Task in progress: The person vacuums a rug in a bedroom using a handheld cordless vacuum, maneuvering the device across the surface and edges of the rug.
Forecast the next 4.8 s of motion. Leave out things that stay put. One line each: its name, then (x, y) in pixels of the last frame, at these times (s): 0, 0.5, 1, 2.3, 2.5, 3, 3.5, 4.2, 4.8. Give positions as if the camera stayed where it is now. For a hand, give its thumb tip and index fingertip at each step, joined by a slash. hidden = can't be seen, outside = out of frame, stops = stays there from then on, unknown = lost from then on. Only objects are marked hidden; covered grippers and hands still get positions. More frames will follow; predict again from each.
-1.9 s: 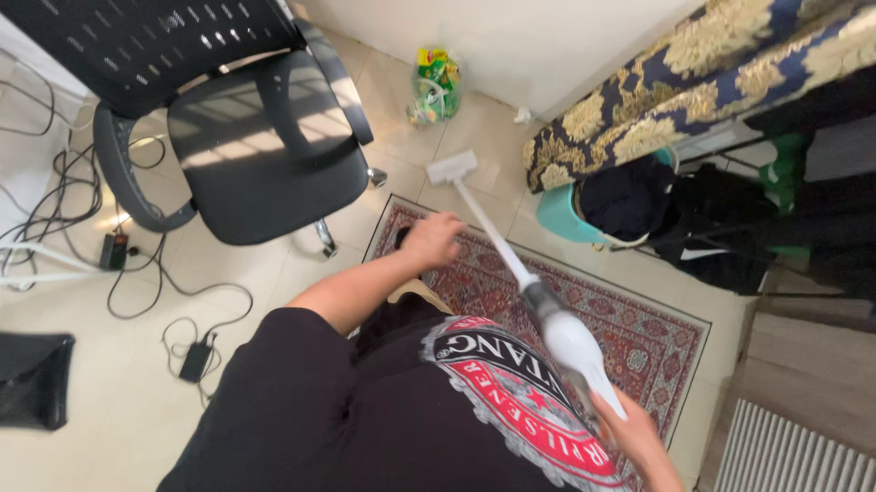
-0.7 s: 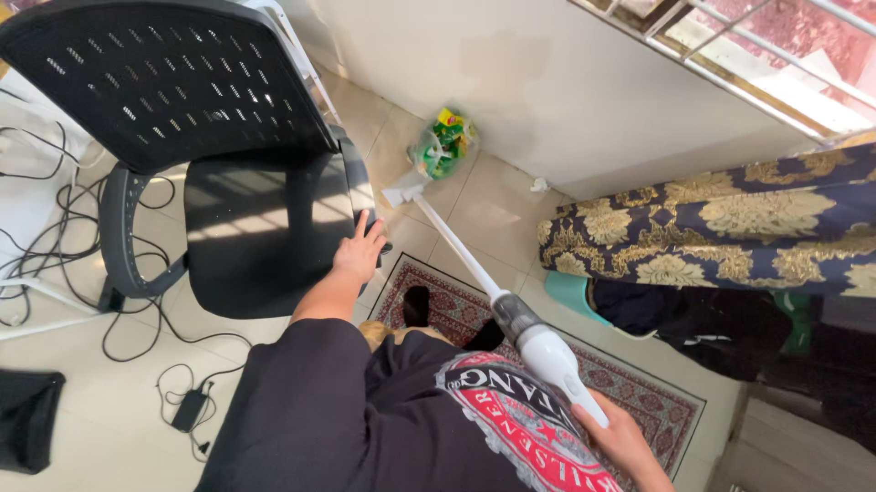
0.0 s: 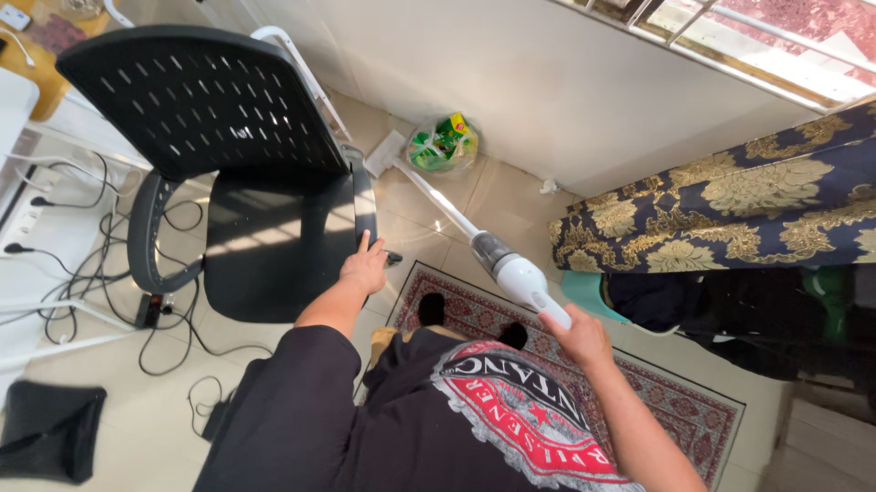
white cordless stick vacuum: (493, 253) (572, 352) (594, 330) (672, 311) (704, 304) (689, 243) (766, 264) (667, 248) (685, 279)
black mesh-back office chair: (267, 198) outside stops
left hand: (381, 277)/(382, 256) (421, 349)/(412, 329) (443, 396)/(429, 382) (722, 359)/(715, 325) (764, 351)/(750, 325) (742, 287)/(725, 245) (832, 322)/(803, 274) (714, 281)/(673, 257) (736, 314)/(702, 289)
right hand: (542, 318)/(562, 322) (637, 442)/(653, 446) (674, 401)/(692, 410) (774, 367)/(792, 369) (812, 368)/(827, 375) (746, 292)/(744, 291) (867, 323)/(863, 310) (737, 295)/(743, 274) (782, 335)/(779, 317)

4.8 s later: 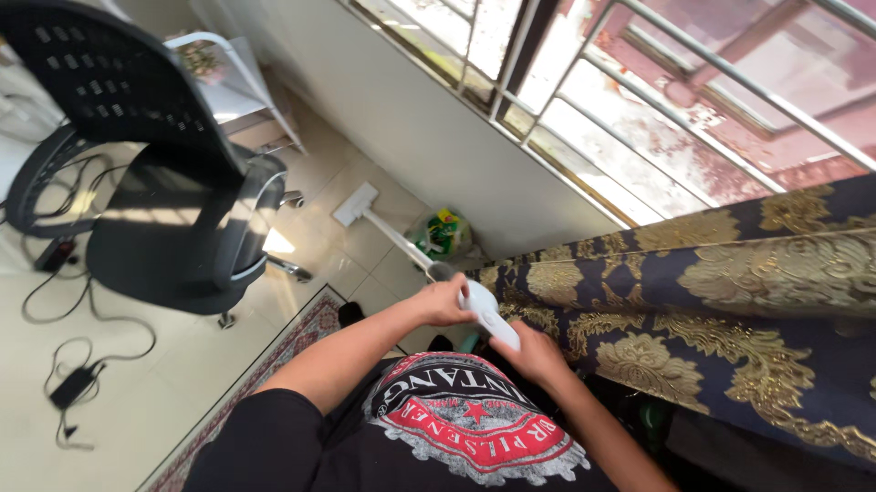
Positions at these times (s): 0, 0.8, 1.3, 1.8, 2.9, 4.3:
white cordless stick vacuum: (443, 276) (445, 271) (402, 217) (453, 242) (480, 249) (352, 367)
left hand: (474, 319)/(463, 293) (477, 316)/(472, 293) (425, 279)/(418, 241) (481, 288)/(467, 266) (503, 288)/(483, 265) (378, 446)/(353, 407)
right hand: (494, 344)/(507, 333) (497, 338)/(502, 330) (441, 273)/(455, 255) (493, 299)/(502, 284) (528, 296)/(533, 288) (361, 425)/(372, 433)

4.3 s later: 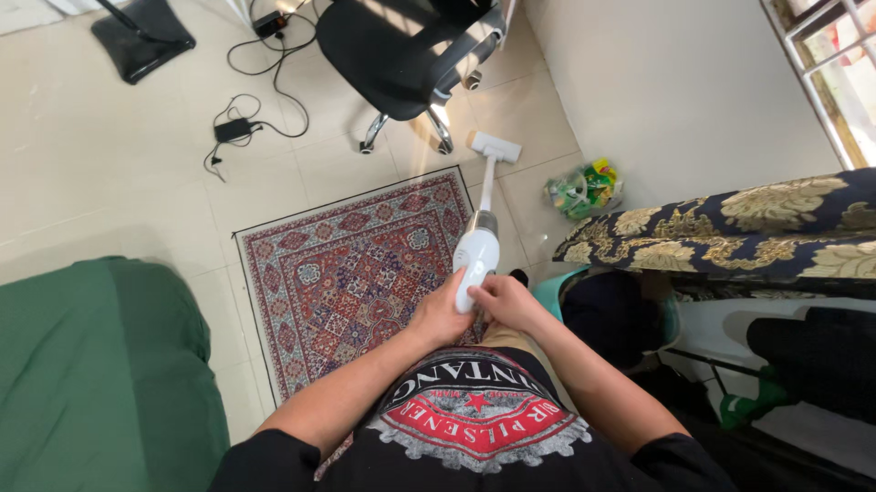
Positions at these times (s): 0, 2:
white cordless stick vacuum: (482, 227) (361, 257)
left hand: (477, 308)/(464, 264) (330, 334)/(322, 312)

